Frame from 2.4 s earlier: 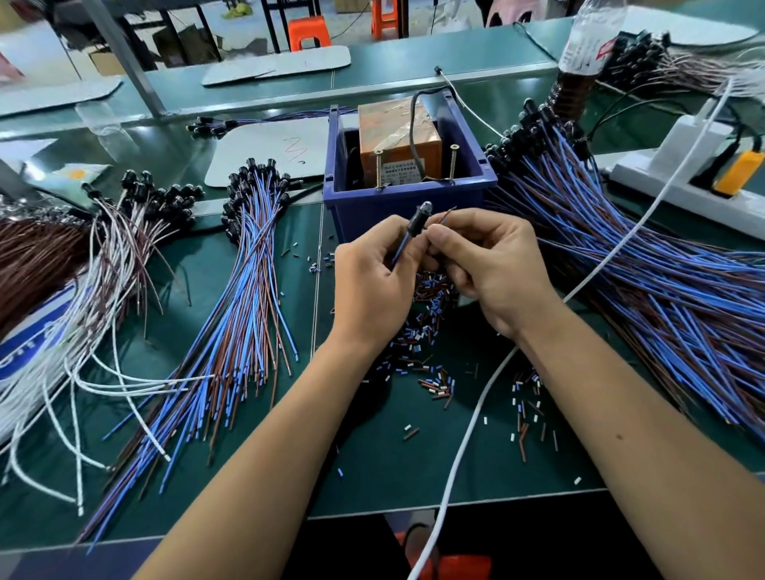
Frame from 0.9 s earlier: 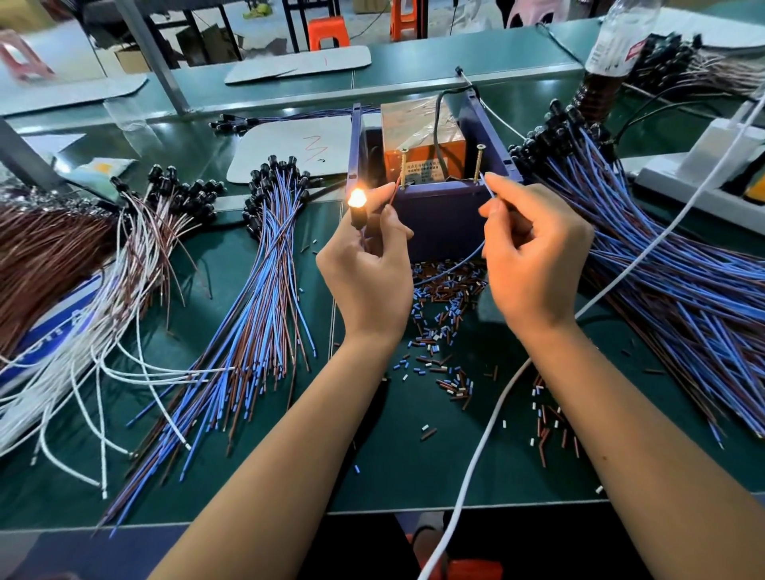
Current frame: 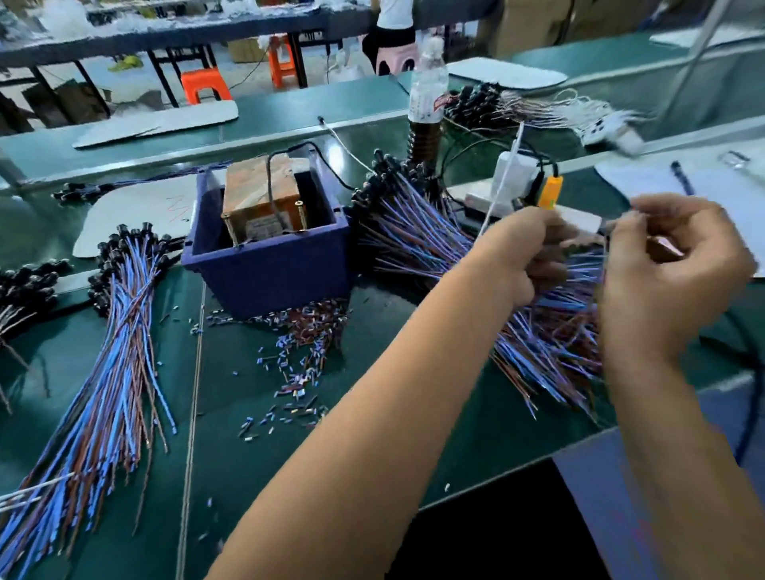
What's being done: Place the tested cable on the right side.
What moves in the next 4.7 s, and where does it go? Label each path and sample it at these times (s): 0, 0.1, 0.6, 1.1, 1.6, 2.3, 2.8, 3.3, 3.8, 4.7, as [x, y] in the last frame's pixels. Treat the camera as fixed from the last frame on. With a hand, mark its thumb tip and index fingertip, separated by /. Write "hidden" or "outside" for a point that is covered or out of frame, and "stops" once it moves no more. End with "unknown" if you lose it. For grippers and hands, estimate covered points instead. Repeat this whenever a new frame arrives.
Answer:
blue and brown cable with indicator lamp: [574, 249] [595, 274] [483, 220] [437, 229] hidden hidden hidden hidden hidden hidden
blue and brown cable with indicator lamp: hidden hidden hidden hidden hidden hidden [120, 308] [134, 299] [107, 262] [279, 283]
left hand: [552, 235]/[559, 235] [564, 247]/[571, 234] [458, 173]/[473, 163] [421, 189]/[402, 221] [353, 169]/[344, 211] [100, 292]/[90, 304] [26, 253]/[50, 253] outside outside [282, 281]/[283, 298]
right hand: [641, 218]/[640, 200] [677, 218]/[674, 206] [497, 238]/[503, 208] [462, 248]/[471, 247] [399, 203]/[403, 211] [146, 384]/[172, 366] [117, 324]/[120, 323] [204, 311]/[191, 324] [138, 285]/[124, 301] [289, 293]/[294, 301]

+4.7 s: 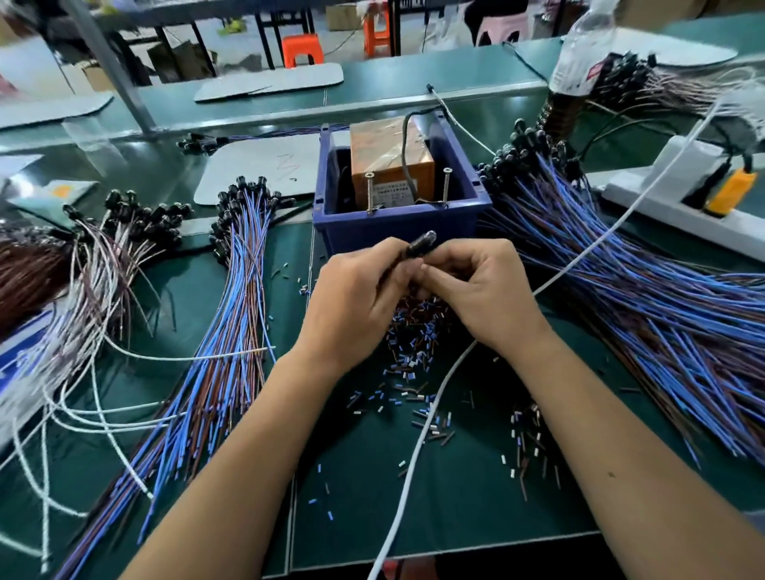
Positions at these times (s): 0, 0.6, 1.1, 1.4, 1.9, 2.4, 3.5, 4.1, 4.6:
blue and brown cable with indicator lamp: [404, 255] [389, 268] [387, 262] [376, 258] [387, 246] [390, 273] [388, 303] [399, 287] [645, 190]
left hand: [411, 253]/[405, 272] [390, 271]/[397, 273] [399, 265]/[396, 280] [388, 264]/[388, 274] [404, 240]/[408, 250] [361, 222]/[368, 227] [343, 226]/[355, 218] [346, 224]/[358, 213] [689, 202]/[697, 229]
right hand: [411, 268]/[413, 277] [426, 252]/[426, 269] [436, 236]/[432, 260] [477, 211]/[470, 235] [424, 238]/[415, 235] [484, 204]/[479, 215] [476, 211]/[463, 197] [501, 208]/[492, 190] outside

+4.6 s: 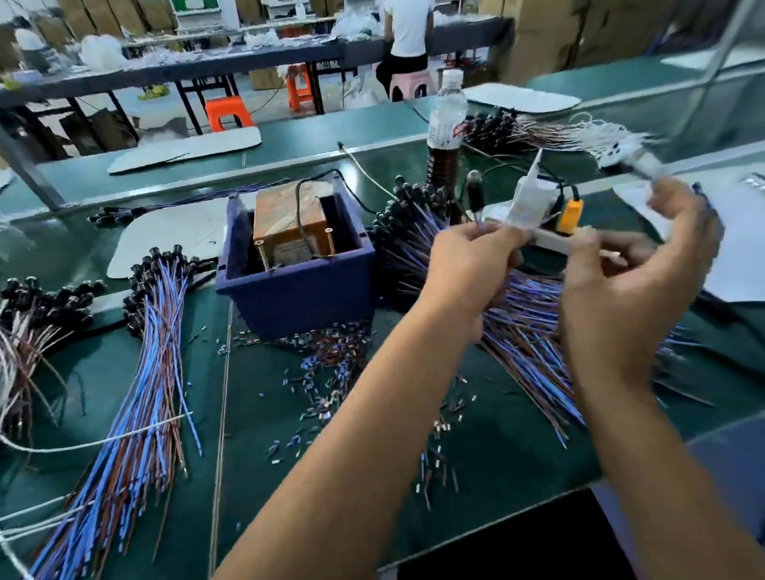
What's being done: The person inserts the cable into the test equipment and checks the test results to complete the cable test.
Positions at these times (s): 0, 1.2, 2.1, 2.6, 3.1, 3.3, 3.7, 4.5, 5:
blue and brown cable with indicator lamp: [484, 230] [468, 221] hidden hidden hidden hidden hidden hidden hidden
left hand: [515, 236]/[525, 256] [436, 162]/[464, 191] [466, 248]/[400, 243] [486, 238]/[428, 238] [371, 307]/[382, 304] [253, 325]/[258, 327] [181, 337]/[150, 334] [113, 327]/[114, 328] [114, 324]/[123, 322]
right hand: [597, 232]/[644, 189] [534, 251]/[547, 263] [453, 312]/[483, 258] [454, 299]/[492, 252] [410, 260]/[396, 229] [295, 303]/[274, 301] [195, 384]/[200, 378] [205, 380]/[202, 378] [203, 370]/[208, 375]

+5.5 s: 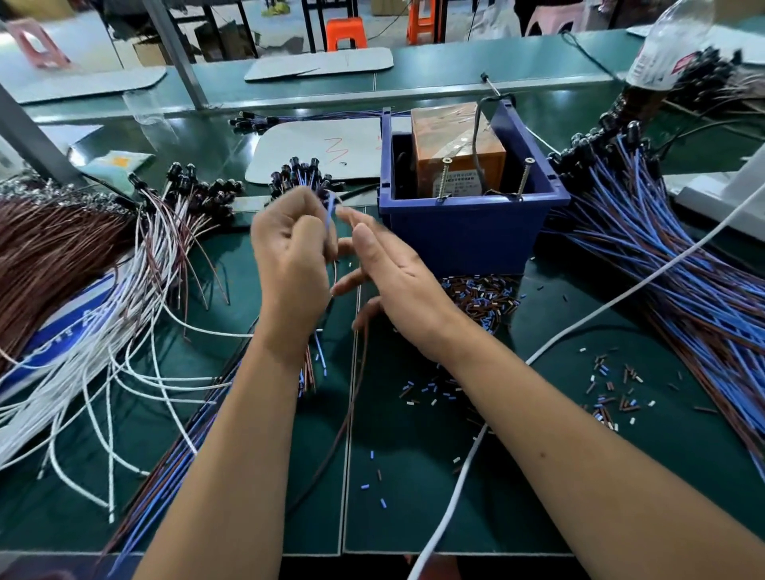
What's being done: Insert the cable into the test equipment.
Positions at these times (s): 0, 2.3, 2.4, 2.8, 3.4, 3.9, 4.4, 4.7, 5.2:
blue and brown cable with indicator lamp: [333, 257] hidden hidden [516, 272] [499, 280] [477, 237] [484, 255] [449, 287] [448, 293]

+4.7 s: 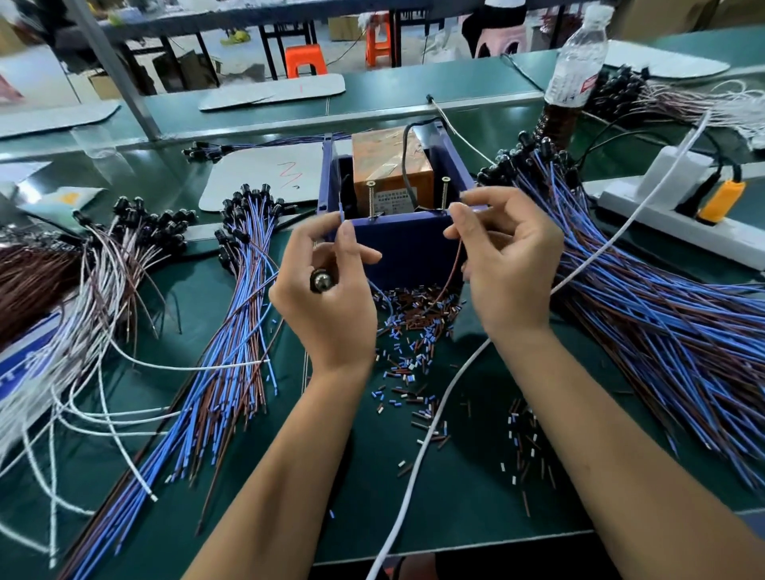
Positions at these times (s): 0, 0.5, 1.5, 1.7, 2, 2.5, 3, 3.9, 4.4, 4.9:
blue and brown cable with indicator lamp: [385, 299] [385, 304] [403, 306] [506, 283] outside [645, 244] [582, 246] hidden hidden hidden
left hand: [339, 223]/[343, 222] [353, 229]/[366, 228] [358, 222]/[373, 229] [510, 209]/[522, 226] [752, 274]/[752, 290] [616, 211]/[635, 199] [555, 203]/[541, 236] [257, 252]/[242, 262] [211, 223]/[213, 239] unknown
right hand: [464, 204]/[465, 202] [472, 202]/[463, 197] [508, 221]/[496, 213] [597, 216]/[583, 209] outside [654, 248]/[671, 213] [615, 255]/[628, 270] [285, 311]/[289, 309] [256, 300]/[251, 295] unknown

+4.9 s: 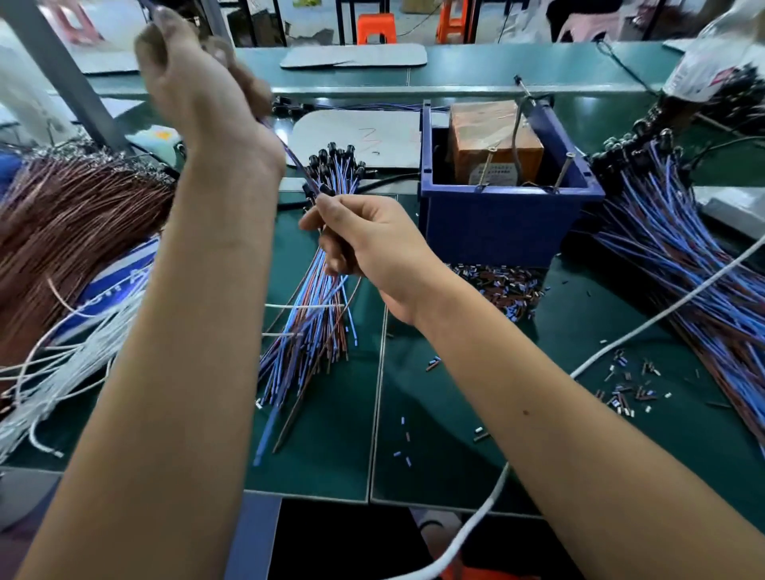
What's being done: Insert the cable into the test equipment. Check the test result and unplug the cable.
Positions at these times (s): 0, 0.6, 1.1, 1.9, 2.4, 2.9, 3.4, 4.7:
blue and brown cable with indicator lamp: hidden hidden hidden [523, 250] [499, 239] [501, 240] [500, 248] [475, 216]

